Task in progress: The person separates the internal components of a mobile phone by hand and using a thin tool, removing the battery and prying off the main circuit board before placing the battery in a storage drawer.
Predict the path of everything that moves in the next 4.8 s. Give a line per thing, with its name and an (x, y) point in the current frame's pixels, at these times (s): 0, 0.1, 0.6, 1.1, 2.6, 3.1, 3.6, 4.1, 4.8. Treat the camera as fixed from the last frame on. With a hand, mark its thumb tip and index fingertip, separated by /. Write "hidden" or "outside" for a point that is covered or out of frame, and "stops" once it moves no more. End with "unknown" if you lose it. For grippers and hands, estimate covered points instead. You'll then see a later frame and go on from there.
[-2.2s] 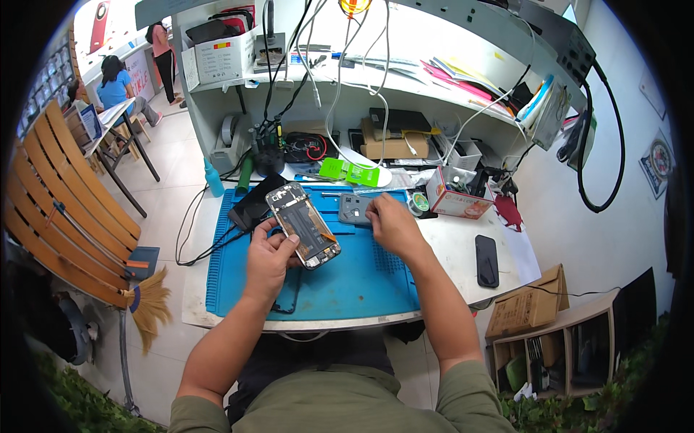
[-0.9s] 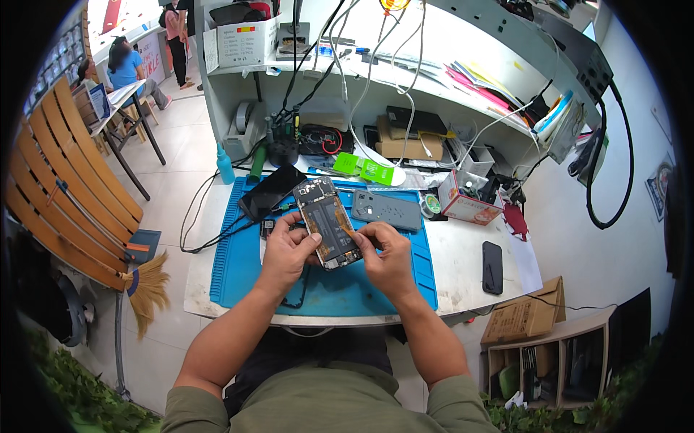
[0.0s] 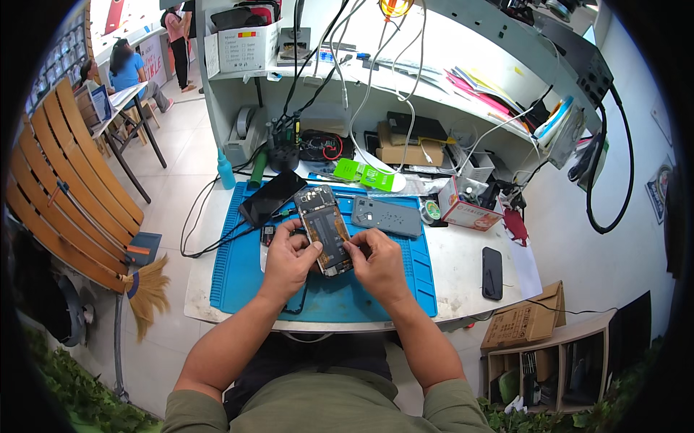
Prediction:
long orange tape strip: (343, 233) (343, 233) (349, 234) (345, 232) (370, 232) (416, 243) (429, 251) (421, 265) (419, 263)
right hand: (349, 246)/(355, 244) (350, 246)/(356, 244) (357, 243)/(364, 240) (345, 242)/(351, 233) (374, 234)/(369, 246) (419, 245)/(416, 246) (428, 254)/(434, 245) (426, 266)/(429, 260) (419, 268)/(425, 264)

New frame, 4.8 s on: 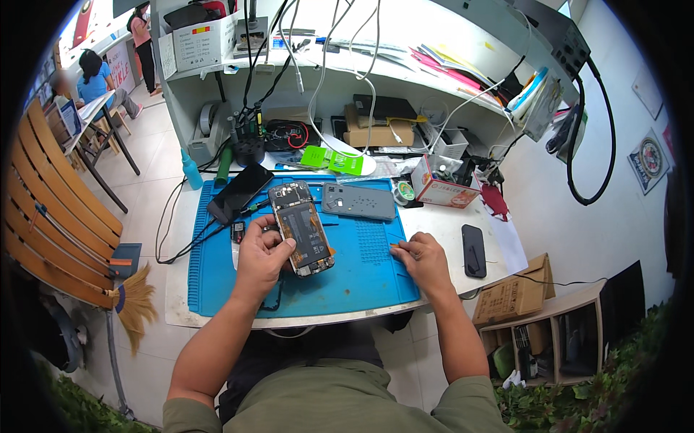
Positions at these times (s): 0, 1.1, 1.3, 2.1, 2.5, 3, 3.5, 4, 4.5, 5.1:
left hand: (291, 239)/(277, 219) (300, 249)/(287, 223) (301, 249)/(288, 223) (301, 250)/(288, 224) (301, 250)/(289, 224) (301, 249)/(288, 224) (301, 250)/(288, 224) (301, 252)/(288, 225) (298, 246)/(286, 222) (297, 245)/(283, 221)
right hand: (396, 251)/(402, 246) (324, 228)/(329, 227) (325, 225)/(327, 227) (321, 228)/(329, 224) (328, 225)/(333, 226) (329, 223)/(331, 228) (336, 215)/(334, 220) (325, 220)/(329, 222) (338, 213)/(335, 218) (328, 246)/(330, 240)

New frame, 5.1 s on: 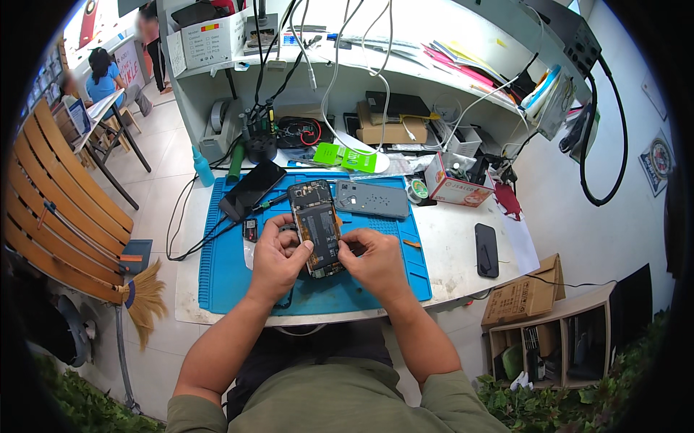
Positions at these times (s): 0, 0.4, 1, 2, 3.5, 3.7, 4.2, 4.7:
opened smartphone with exposed battery: (317, 227) (317, 229) (318, 230) (317, 231) (321, 232) (322, 233) (322, 232) (327, 238)
left hand: (309, 243)/(296, 219) (311, 244)/(298, 219) (311, 245)/(298, 220) (311, 245)/(299, 219) (316, 249)/(302, 222) (316, 251)/(304, 224) (316, 249)/(304, 223) (321, 257)/(310, 227)
right hand: (341, 244)/(343, 238) (339, 246)/(342, 241) (342, 246)/(343, 240) (340, 246)/(341, 240) (341, 253)/(347, 251) (342, 253)/(348, 250) (347, 255)/(351, 251) (346, 257)/(352, 255)

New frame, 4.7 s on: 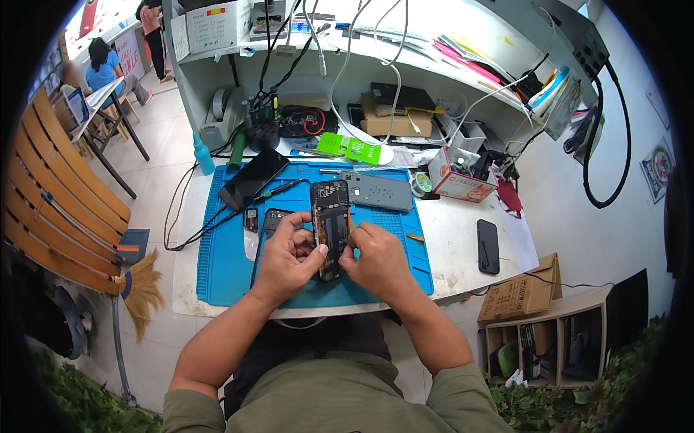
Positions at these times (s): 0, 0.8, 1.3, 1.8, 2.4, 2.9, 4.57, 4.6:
left hand: (324, 248)/(313, 218) (327, 249)/(318, 218) (324, 246)/(312, 216) (321, 243)/(310, 216) (319, 241)/(308, 214) stops
right hand: (349, 249)/(355, 248) (359, 258)/(367, 254) (354, 251)/(359, 247) (353, 246)/(361, 244) (348, 240)/(355, 236) (350, 231)/(350, 237) (360, 232)/(354, 233) (359, 233)/(354, 233)

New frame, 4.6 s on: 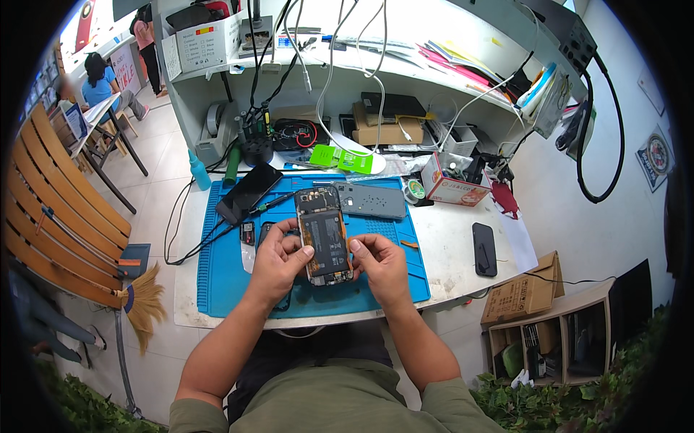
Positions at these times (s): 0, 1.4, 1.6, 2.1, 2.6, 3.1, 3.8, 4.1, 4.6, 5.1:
short orange tape strip: (351, 247) (355, 250) (354, 250) (419, 248) (412, 266) stops
right hand: (353, 242)/(348, 242) (358, 242)/(354, 249) (358, 243)/(353, 249) (419, 246)/(422, 246) (416, 270)/(418, 266) (345, 255)/(354, 247) (349, 247)/(353, 247) (363, 246)/(362, 243) (418, 257)/(417, 252) (393, 270)/(385, 265)

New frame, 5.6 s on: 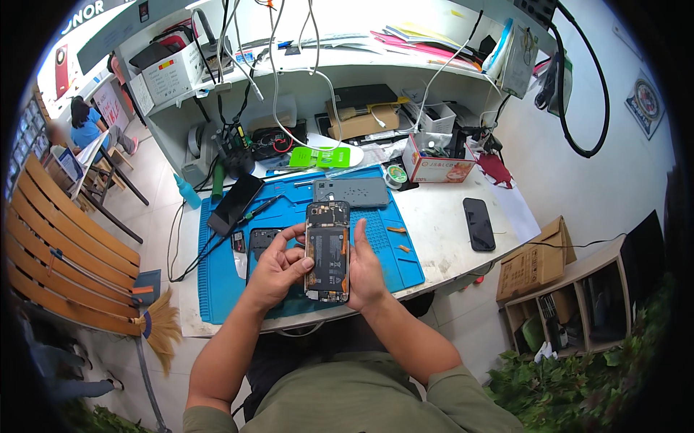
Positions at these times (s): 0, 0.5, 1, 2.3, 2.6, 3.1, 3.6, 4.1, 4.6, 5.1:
opened smartphone with exposed battery: (327, 251) (336, 249) (343, 249) (348, 254) (349, 254) (347, 254) stops
left hand: (312, 260)/(305, 228) (339, 272)/(335, 262) (344, 276)/(344, 265) (318, 284)/(318, 274) (319, 282)/(319, 274) (316, 279)/(316, 270) stops
right hand: (364, 221)/(313, 224) (380, 228)/(321, 228) (384, 243)/(326, 230) (397, 236)/(341, 223) (394, 236)/(340, 224) unknown

